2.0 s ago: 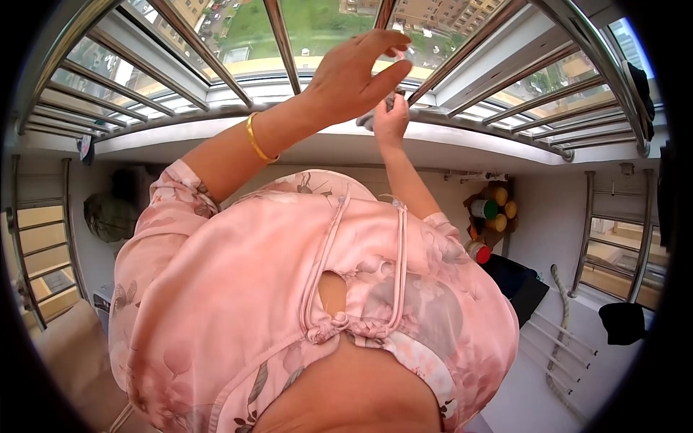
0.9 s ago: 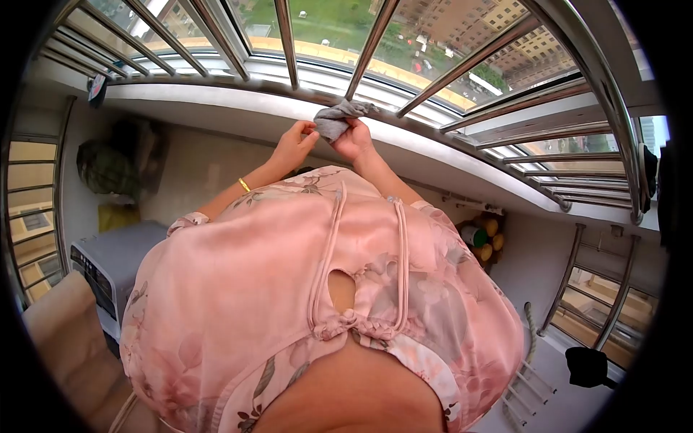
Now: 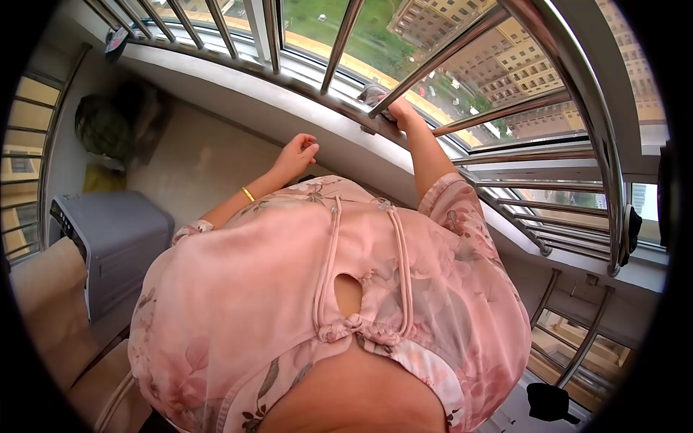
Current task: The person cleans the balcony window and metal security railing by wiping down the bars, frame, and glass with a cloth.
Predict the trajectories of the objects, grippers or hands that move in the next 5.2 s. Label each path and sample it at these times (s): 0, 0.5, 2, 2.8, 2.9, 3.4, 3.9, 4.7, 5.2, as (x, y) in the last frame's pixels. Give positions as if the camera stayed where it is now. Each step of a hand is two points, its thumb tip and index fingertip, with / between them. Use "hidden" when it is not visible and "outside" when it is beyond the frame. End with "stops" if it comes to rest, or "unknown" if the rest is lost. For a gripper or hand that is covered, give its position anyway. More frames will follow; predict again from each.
gray cleaning cloth: (375, 97) (373, 138) (308, 75) (272, 83) (244, 69) (276, 62) (269, 76) (262, 95) (256, 41)
left hand: (316, 146)/(315, 140) (338, 137)/(339, 141) (321, 74)/(316, 80) (255, 69)/(269, 68) (221, 63)/(229, 57) (284, 67)/(271, 56) (266, 59)/(257, 60) (232, 83)/(246, 79) (228, 27)/(249, 19)
right hand: (377, 94)/(375, 100) (370, 141)/(371, 138) (574, 75)/(590, 64) (575, 76)/(589, 68) (576, 75)/(590, 69) (579, 76)/(592, 69) (579, 75)/(593, 64) (585, 76)/(597, 62) (588, 79)/(599, 66)

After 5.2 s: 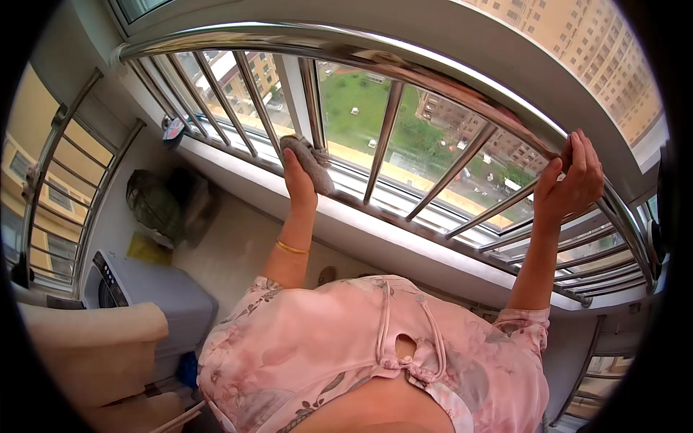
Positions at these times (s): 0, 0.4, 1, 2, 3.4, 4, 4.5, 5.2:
gray cleaning cloth: (309, 162) (294, 71) (282, 83) (374, 88) (470, 168) (481, 142) (482, 247) hidden
left hand: (285, 150)/(301, 142) (222, 54)/(259, 25) (303, 73)/(273, 61) (263, 79)/(307, 29) (482, 144)/(469, 148) (496, 156)/(487, 134) (494, 265)/(496, 236) (479, 152)/(472, 151)
right hand: (563, 156)/(572, 135) (567, 158)/(577, 135) (566, 155)/(575, 134) (564, 154)/(575, 138) (564, 154)/(576, 138) (566, 159)/(580, 143) (471, 253)/(492, 226) (562, 173)/(577, 164)

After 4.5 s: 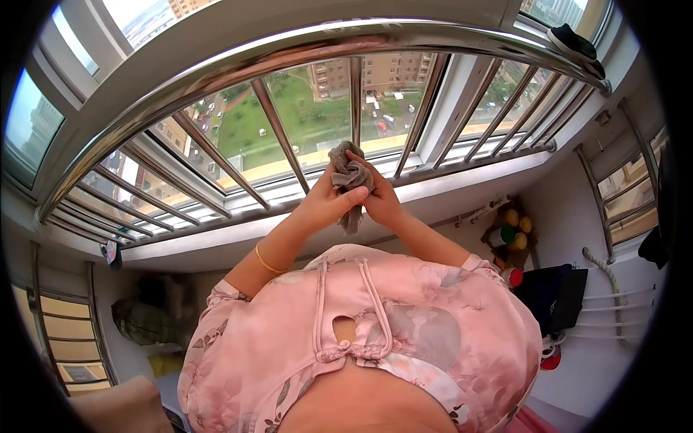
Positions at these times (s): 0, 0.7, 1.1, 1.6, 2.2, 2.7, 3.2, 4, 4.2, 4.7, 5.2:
gray cleaning cloth: (350, 179) hidden hidden (445, 63) (418, 130) (431, 122) (426, 121) (398, 131) (399, 122) (400, 94) (368, 131)
left hand: (361, 187)/(358, 159) (284, 107)/(282, 110) (285, 106)/(287, 113) (284, 109)/(283, 112) stops
right hand: (348, 190)/(351, 154) (406, 58)/(414, 38) (431, 64)/(436, 46) (450, 69)/(458, 52) (430, 134)/(434, 124) (426, 134)/(434, 122) (416, 131)/(417, 121) (412, 117)/(410, 116) (433, 50)/(440, 45) (402, 103)/(412, 89) (383, 135)/(367, 138)

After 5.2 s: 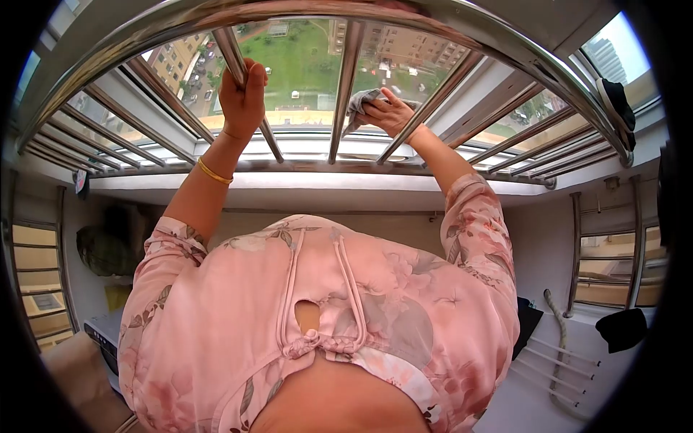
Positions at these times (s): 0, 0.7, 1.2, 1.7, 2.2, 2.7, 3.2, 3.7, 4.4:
gray cleaning cloth: (363, 106) (345, 136) (394, 145) (367, 141) (420, 183) (368, 184) (321, 185) (348, 139) (325, 124)
left hand: (259, 67)/(257, 69) (259, 69)/(260, 73) (260, 70)/(257, 71) (256, 70)/(260, 73) (258, 70)/(260, 74) (255, 68)/(260, 72) (254, 65)/(259, 70) (217, 184)/(208, 171) (237, 188)/(234, 178)
right hand: (378, 115)/(359, 114) (353, 145)/(350, 143) (391, 143)/(398, 146) (366, 138)/(366, 140) (436, 179)/(424, 162) (373, 165)/(386, 158) (327, 187)/(323, 176) (348, 132)/(351, 127) (333, 109)/(328, 111)

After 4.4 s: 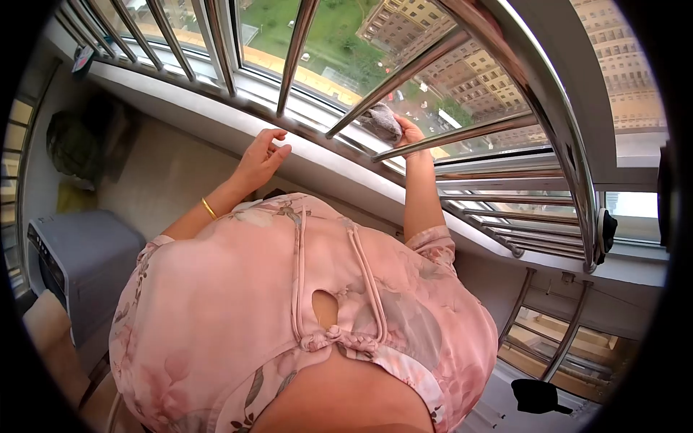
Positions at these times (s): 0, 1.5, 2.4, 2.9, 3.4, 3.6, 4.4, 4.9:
gray cleaning cloth: (380, 121) (410, 48) (435, 37) (442, 28) outside outside (327, 92) (297, 89)
left hand: (289, 150)/(286, 136) (277, 166)/(275, 155) (422, 48)/(435, 38) (431, 27)/(442, 0) outside outside (324, 95)/(313, 90) (299, 94)/(297, 100)
right hand: (396, 113)/(388, 111) (414, 67)/(412, 45) (435, 78)/(461, 49) (471, 148)/(471, 136) (573, 151)/(592, 128) (574, 156)/(590, 127) stops

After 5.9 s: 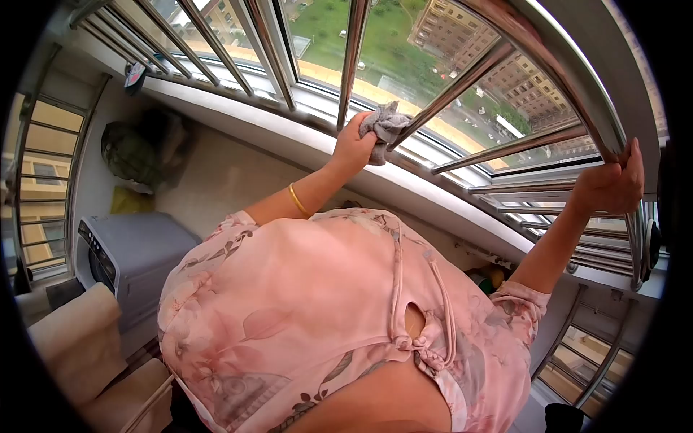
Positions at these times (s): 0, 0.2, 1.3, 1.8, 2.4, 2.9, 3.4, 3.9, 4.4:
gray cleaning cloth: (383, 128) (308, 78) (318, 69) (343, 77) (328, 69) (318, 46) (362, 113) (296, 97) (280, 63)
left hand: (369, 129)/(371, 115) (296, 77)/(290, 59) (318, 70)/(307, 67) (321, 62)/(354, 72) (292, 78)/(295, 84) (299, 105)/(287, 102) (280, 113)/(274, 95) (288, 116)/(281, 96) (272, 68)/(281, 65)
right hand: (622, 164)/(631, 140) (624, 165)/(633, 140) (498, 161)/(521, 151) (341, 71)/(347, 64) (337, 86)/(323, 78) (335, 64)/(323, 57) (371, 127)/(374, 126) (303, 101)/(300, 87) (293, 65)/(289, 59)

